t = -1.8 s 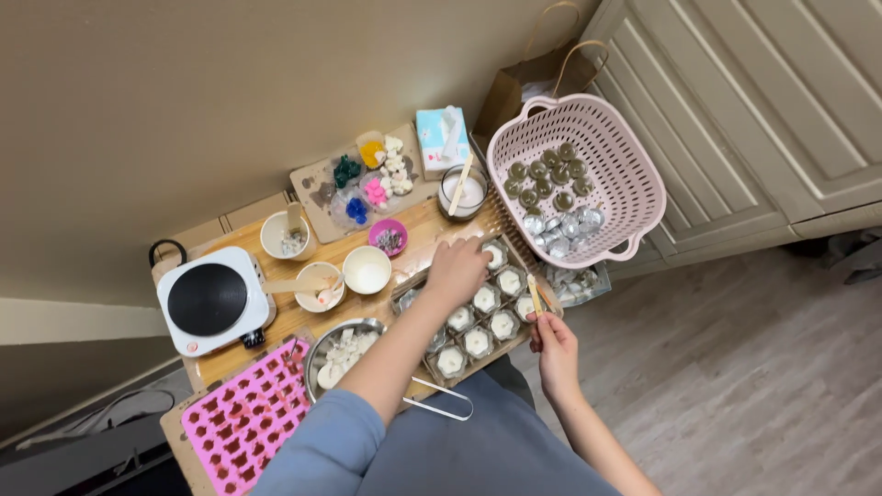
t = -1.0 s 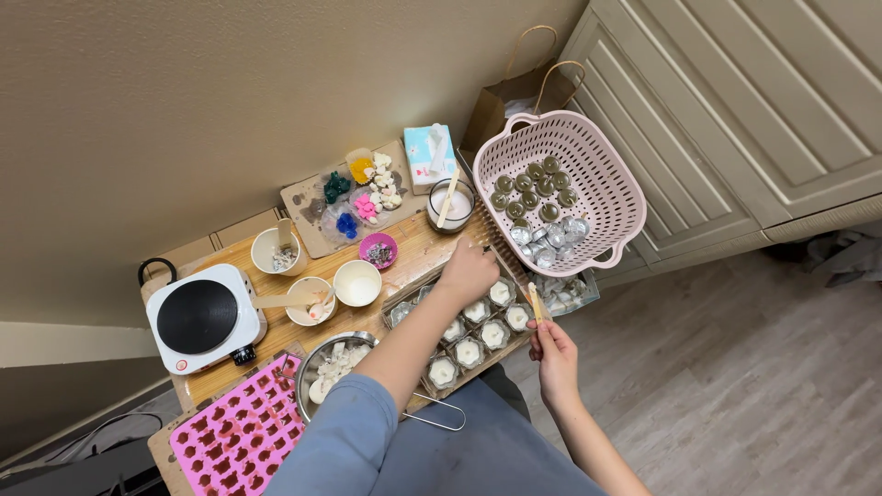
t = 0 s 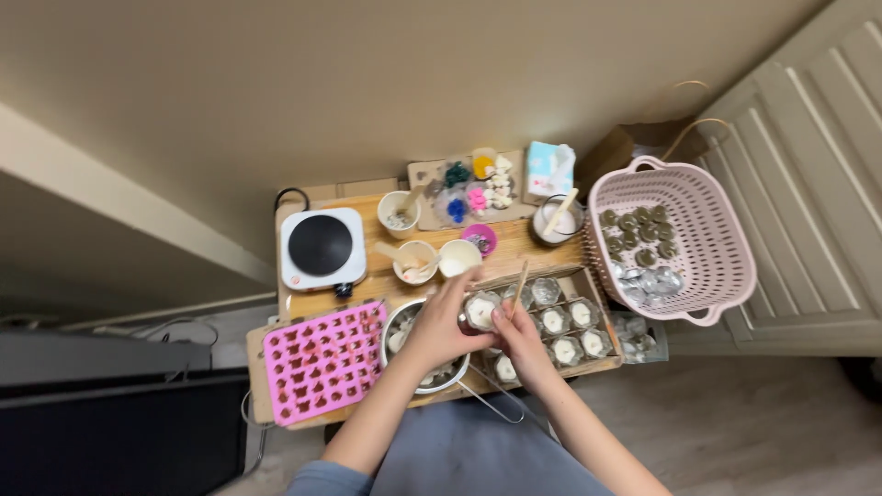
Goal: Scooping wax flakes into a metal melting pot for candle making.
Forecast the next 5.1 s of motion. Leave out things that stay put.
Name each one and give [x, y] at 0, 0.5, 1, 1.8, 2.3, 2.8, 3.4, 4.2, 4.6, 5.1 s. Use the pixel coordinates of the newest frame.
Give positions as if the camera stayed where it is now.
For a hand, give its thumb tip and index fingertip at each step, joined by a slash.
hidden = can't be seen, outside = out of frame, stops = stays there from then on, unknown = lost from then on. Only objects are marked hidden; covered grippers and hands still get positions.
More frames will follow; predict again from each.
small clear glass candle holder with white wax: [481, 311] [414, 327] [416, 329] [413, 333] [417, 336] [421, 340] [408, 324] [414, 327] [418, 333] [420, 339]
wooden craft stick: [520, 285] [455, 320] [435, 318] [431, 321] [431, 331] [435, 333] [426, 320] [426, 321] [429, 327] [429, 329]
left hand: [495, 338]/[477, 271] [443, 336]/[422, 305] [436, 338]/[422, 304] [434, 343]/[426, 311] [434, 341]/[427, 315] [433, 335]/[429, 317] [426, 333]/[415, 302] [425, 340]/[414, 315] [428, 347]/[416, 320] [428, 352]/[418, 326]
right hand: [499, 312]/[495, 311] [476, 333]/[481, 342] [455, 336]/[451, 327] [445, 332]/[452, 327] [441, 339]/[447, 342] [438, 338]/[444, 343] [449, 331]/[448, 322] [448, 340]/[435, 324] [445, 340]/[437, 328] [437, 340]/[455, 339]

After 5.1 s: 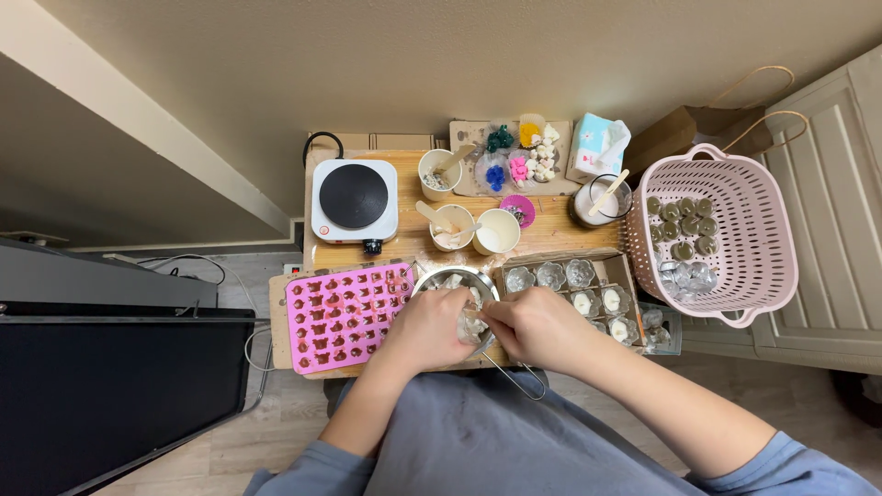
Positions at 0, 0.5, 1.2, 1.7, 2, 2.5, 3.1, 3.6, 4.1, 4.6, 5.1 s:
small clear glass candle holder with white wax: [470, 322] [470, 335] [468, 317] [457, 309] [456, 308] [457, 296] [453, 277] [459, 283] [454, 291] [449, 291] [431, 282]
wooden craft stick: [478, 314] [477, 317] [483, 303] [471, 298] [474, 295] [480, 280] [484, 269] [483, 286] [477, 297] [487, 300] [490, 288]
left hand: [469, 336]/[462, 309] [473, 352]/[471, 321] [478, 337]/[473, 299] [472, 325]/[461, 287] [464, 320]/[462, 285] [449, 314]/[465, 270] [440, 288]/[464, 259] [445, 297]/[466, 263] [445, 304]/[463, 273] [449, 307]/[452, 273] [451, 298]/[438, 270]
right hand: [485, 325]/[503, 327] [486, 326]/[492, 329] [495, 312]/[502, 304] [484, 309]/[486, 304] [488, 306]/[488, 295] [508, 292]/[496, 273] [506, 281]/[500, 268] [517, 297]/[500, 278] [502, 307]/[494, 297] [503, 307]/[504, 299] [510, 300]/[514, 304]

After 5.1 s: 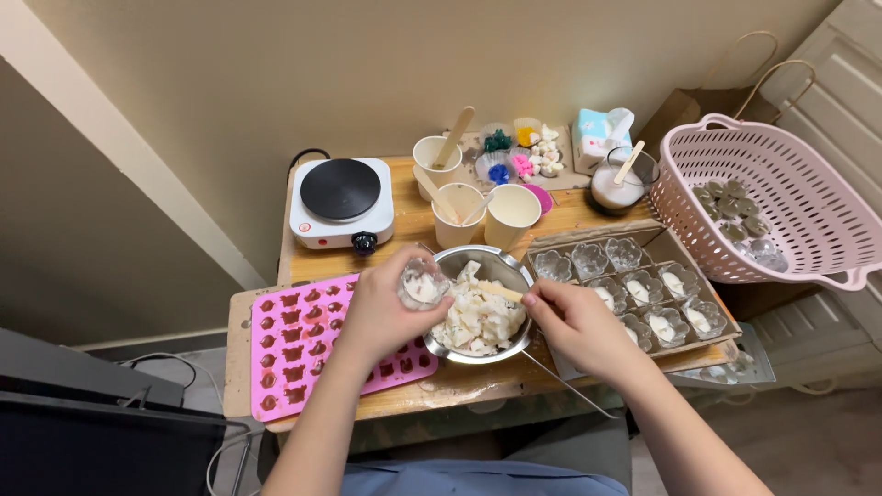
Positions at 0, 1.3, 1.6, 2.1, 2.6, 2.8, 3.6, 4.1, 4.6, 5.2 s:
small clear glass candle holder with white wax: [423, 285] [458, 307] [462, 310] [462, 310] [461, 309] [470, 304] [461, 306] [458, 302] [473, 322] [466, 329]
wooden craft stick: [499, 292] [490, 300] [489, 307] [488, 318] [495, 324] [500, 316] [498, 309] [512, 311] [489, 314] [480, 317]
left hand: [451, 303]/[431, 269] [467, 322]/[458, 283] [467, 319]/[461, 285] [450, 323]/[466, 285] [445, 311]/[470, 281] [451, 322]/[478, 268] [452, 326]/[472, 281] [463, 330]/[467, 274] [484, 333]/[464, 301] [473, 338]/[457, 313]
right hand: [527, 301]/[533, 311] [518, 317]/[518, 308] [515, 333]/[525, 331] [518, 343]/[517, 330] [553, 348]/[521, 315] [547, 345]/[516, 313] [549, 341]/[518, 306] [545, 325]/[545, 311] [510, 339]/[514, 324] [497, 333]/[513, 336]

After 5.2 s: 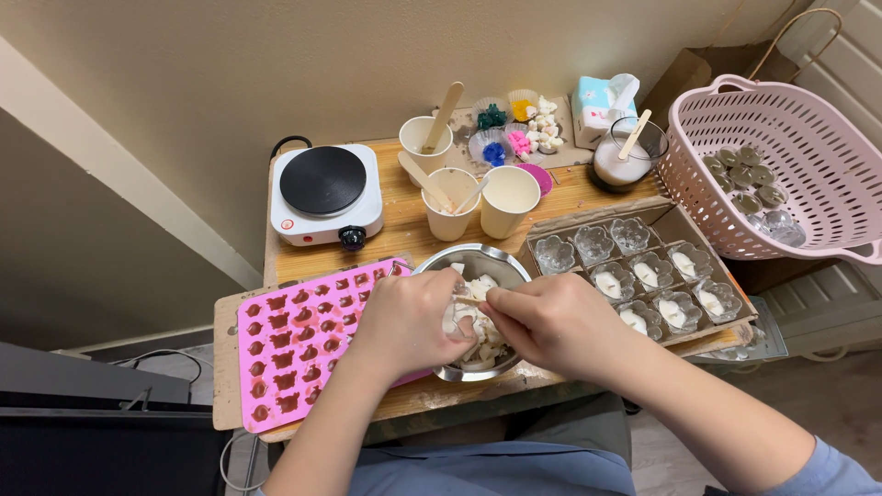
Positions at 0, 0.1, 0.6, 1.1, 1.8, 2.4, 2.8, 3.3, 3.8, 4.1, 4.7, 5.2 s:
small clear glass candle holder with white wax: [459, 313] [461, 313] [474, 321] [469, 307] [468, 319] [458, 304] [463, 299] [462, 291] [461, 286] [461, 279] [471, 294] [474, 305]
wooden craft stick: [473, 300] [473, 302] [481, 305] [495, 284] [485, 295] [502, 299] [505, 295] [508, 308] [513, 313] [505, 275] [489, 291] [497, 293]
left hand: [467, 322]/[449, 296] [465, 325]/[445, 300] [481, 344]/[463, 311] [477, 334]/[483, 283] [456, 330]/[460, 305] [445, 288]/[455, 275] [447, 293]/[460, 276] [448, 285]/[461, 268] [449, 305]/[464, 261] [463, 309]/[467, 247] [480, 317]/[475, 270] [479, 330]/[483, 277]
right hand: [491, 315]/[508, 317] [490, 315]/[503, 315] [491, 312]/[504, 313] [515, 293]/[525, 284] [500, 311]/[500, 297] [524, 304]/[508, 283] [528, 303]/[513, 285] [521, 313]/[513, 294] [522, 314]/[518, 298] [536, 287]/[535, 277] [528, 318]/[512, 294] [541, 324]/[521, 294]

